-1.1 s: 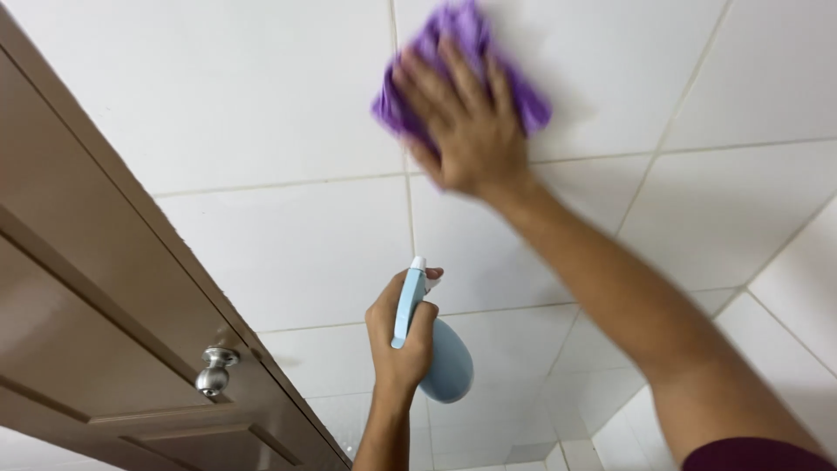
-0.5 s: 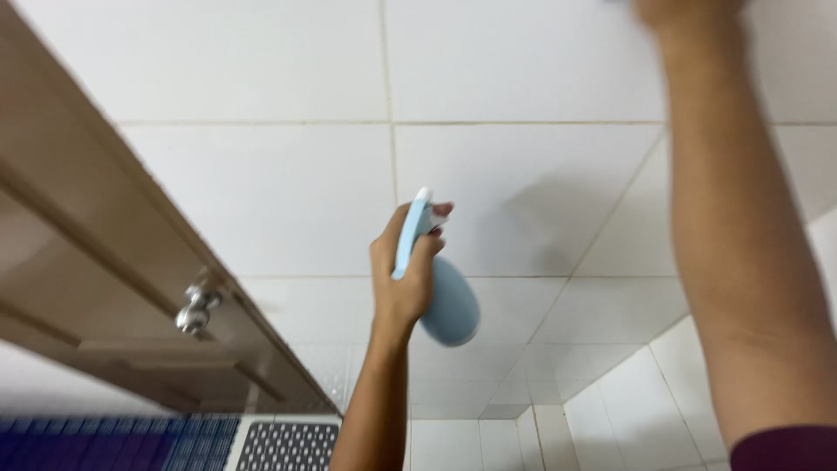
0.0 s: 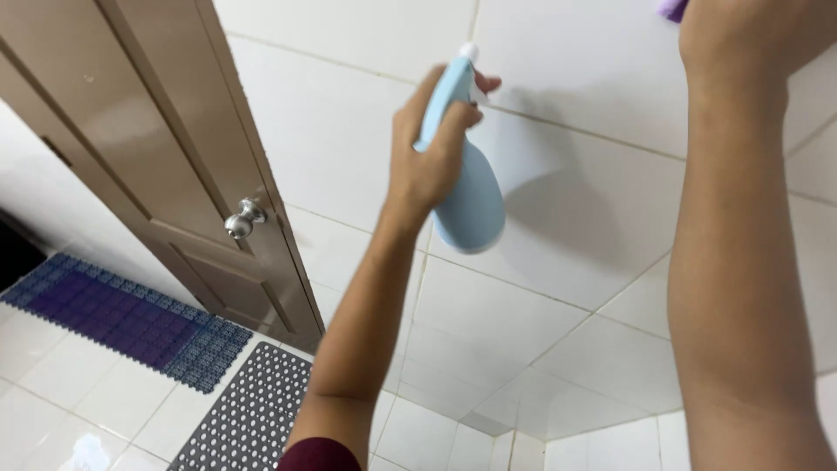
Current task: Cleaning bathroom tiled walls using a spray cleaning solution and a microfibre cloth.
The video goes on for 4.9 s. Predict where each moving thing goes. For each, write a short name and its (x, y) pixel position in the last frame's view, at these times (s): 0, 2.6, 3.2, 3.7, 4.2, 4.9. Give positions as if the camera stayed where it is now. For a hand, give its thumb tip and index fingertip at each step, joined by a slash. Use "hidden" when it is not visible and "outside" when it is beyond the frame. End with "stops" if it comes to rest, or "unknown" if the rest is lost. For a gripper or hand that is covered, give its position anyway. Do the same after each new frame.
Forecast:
light blue spray bottle: (464, 173) (199, 146) (190, 145) (193, 140) (193, 184) (182, 199)
purple striped microfibre cloth: hidden hidden hidden outside (278, 90) (296, 138)
left hand: (463, 111)/(484, 84) (203, 93)/(229, 91) (198, 95)/(223, 92) (200, 88)/(227, 83) (195, 111)/(233, 108) (205, 145)/(241, 153)

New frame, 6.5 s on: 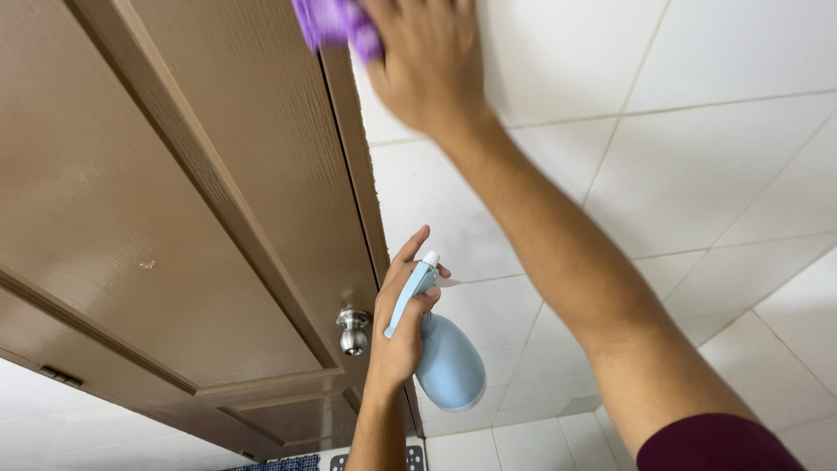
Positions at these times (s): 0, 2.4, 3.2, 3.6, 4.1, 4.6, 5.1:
light blue spray bottle: (442, 345) (452, 360) (438, 333) (442, 366) (430, 393) (454, 398) (419, 439)
purple striped microfibre cloth: (347, 20) (362, 34) (534, 385) (454, 157) (465, 365) (469, 363) (473, 361)
left hand: (426, 297)/(444, 281) (436, 315)/(461, 295) (423, 283)/(431, 274) (416, 322)/(423, 310) (404, 352)/(413, 336) (430, 358)/(442, 340) (407, 393)/(421, 357)
right hand: (365, 30)/outside (377, 68)/(344, 32) (546, 352)/(517, 348) (428, 187)/(439, 140) (465, 354)/(458, 336) unknown

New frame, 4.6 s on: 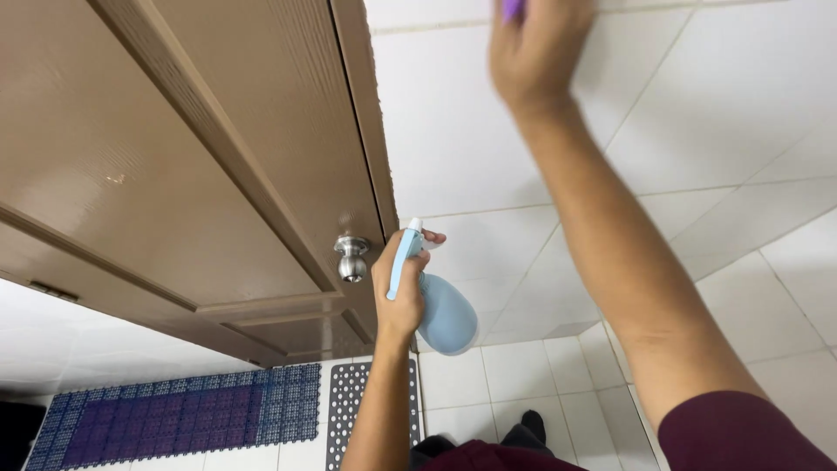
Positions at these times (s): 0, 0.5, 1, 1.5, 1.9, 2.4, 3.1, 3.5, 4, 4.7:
light blue spray bottle: (438, 298) (401, 333) (472, 328) (486, 289) (497, 252) (434, 289) (415, 280) (387, 296) (389, 287) (414, 236)
purple striped microfibre cloth: (463, 275) (466, 273) (480, 257) (569, 212) (615, 64) (614, 46) (422, 179) outside (505, 13) (495, 98)
left hand: (417, 258)/(432, 242) (392, 289)/(410, 258) (465, 273)/(472, 245) (496, 234)/(507, 223) (503, 186)/(505, 189) (426, 237)/(434, 229) (390, 234)/(406, 218) (359, 251)/(373, 232) (359, 241)/(376, 222) (392, 181)/(410, 165)

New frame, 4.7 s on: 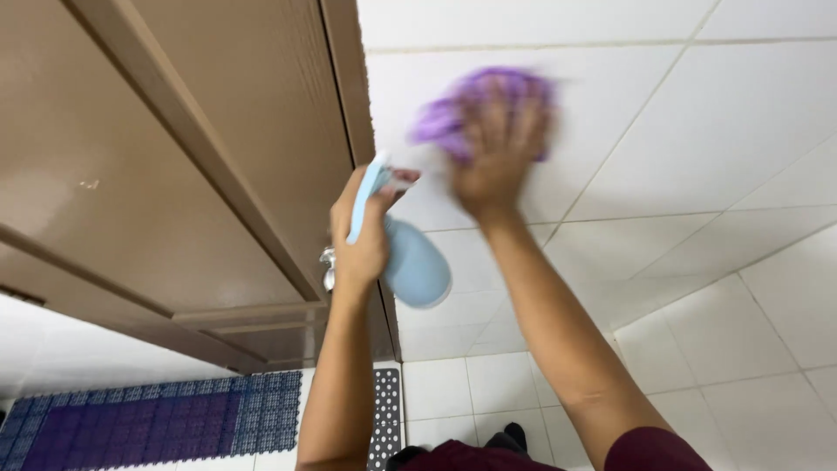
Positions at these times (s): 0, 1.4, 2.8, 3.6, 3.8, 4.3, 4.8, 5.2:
light blue spray bottle: (405, 249) (281, 335) (291, 361) (310, 353) (313, 344) (324, 319) (458, 341) (613, 329)
purple striped microfibre cloth: (487, 113) (495, 188) (378, 169) (493, 162) (414, 132) (388, 180) (609, 296) (676, 341)
left hand: (385, 192)/(402, 177) (265, 301)/(283, 275) (276, 327)/(293, 297) (294, 318)/(311, 292) (304, 305)/(321, 281) (305, 285)/(322, 259) (463, 288)/(474, 278) (620, 282)/(621, 276)
right hand: (448, 135)/(463, 93) (458, 194)/(499, 186) (345, 186)/(359, 149) (455, 160)/(513, 161) (390, 143)/(436, 108) (361, 202)/(360, 165) (647, 295)/(625, 274) (720, 331)/(681, 313)

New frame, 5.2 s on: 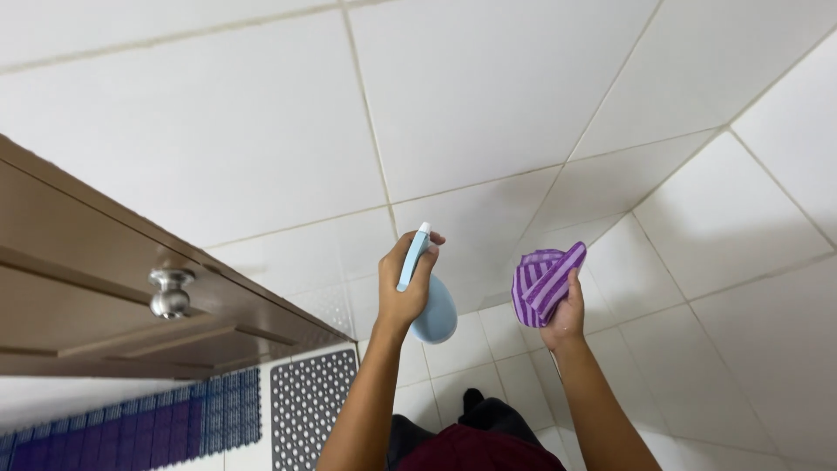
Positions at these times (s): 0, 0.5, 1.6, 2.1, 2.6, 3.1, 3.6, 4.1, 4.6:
light blue spray bottle: (430, 294) (535, 269) (640, 224) (656, 215) (616, 245) (635, 231) (631, 233) (642, 227) (656, 220)
purple striped microfibre cloth: (544, 284) (579, 260) (663, 243) (684, 151) (690, 128) (642, 144) (688, 149) (751, 82) (727, 109)
left hand: (430, 249)/(438, 242) (535, 233)/(533, 223) (642, 195)/(642, 182) (645, 191)/(646, 185) (598, 219)/(596, 210) (620, 208)/(616, 197) (613, 212)/(610, 200) (628, 204)/(624, 192) (644, 196)/(639, 185)
right hand: (577, 268)/(550, 256) (606, 242)/(575, 240) (713, 231)/(666, 219) (700, 161)/(696, 149) (707, 130)/(732, 132) (651, 145)/(697, 134) (693, 140)/(685, 159) (744, 98)/(772, 95) (711, 106)/(740, 102)

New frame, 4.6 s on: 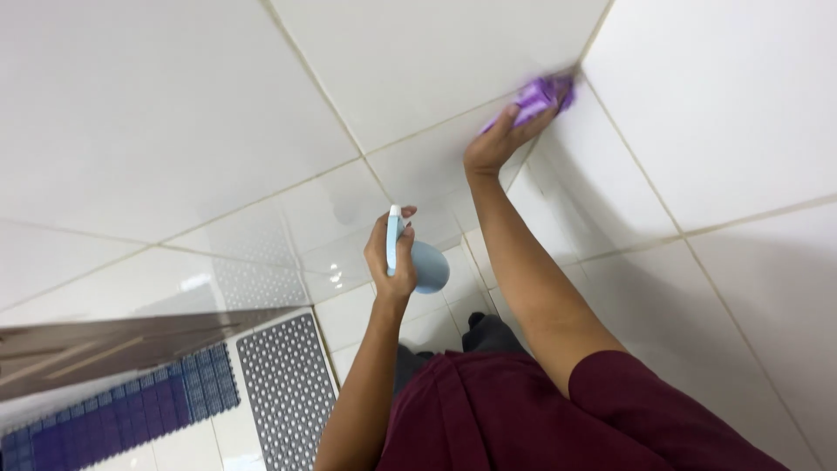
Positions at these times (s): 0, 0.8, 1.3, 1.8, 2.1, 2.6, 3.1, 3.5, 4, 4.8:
light blue spray bottle: (418, 258) (414, 269) (390, 279) (371, 296) (369, 278) (361, 287) (334, 343) (320, 351) (312, 370) (310, 342)
purple striped microfibre cloth: (540, 99) (503, 160) (472, 182) (480, 156) (467, 191) (357, 161) (313, 169) (273, 201) (296, 243) (317, 211)
left hand: (405, 230)/(406, 212) (400, 236)/(401, 222) (372, 252)/(373, 237) (353, 267)/(353, 253) (355, 244)/(357, 228) (336, 253)/(341, 248) (306, 318)/(311, 309) (291, 326)/(290, 314) (287, 346)/(284, 333) (283, 319)/(281, 306)
right hand: (513, 99)/(563, 86) (497, 147)/(521, 140) (485, 156)/(503, 161) (465, 162)/(502, 164) (458, 190)/(488, 177) (360, 203)/(347, 171) (311, 217)/(283, 208) (290, 230)/(249, 238) (314, 245)/(275, 252) (335, 225)/(306, 223)

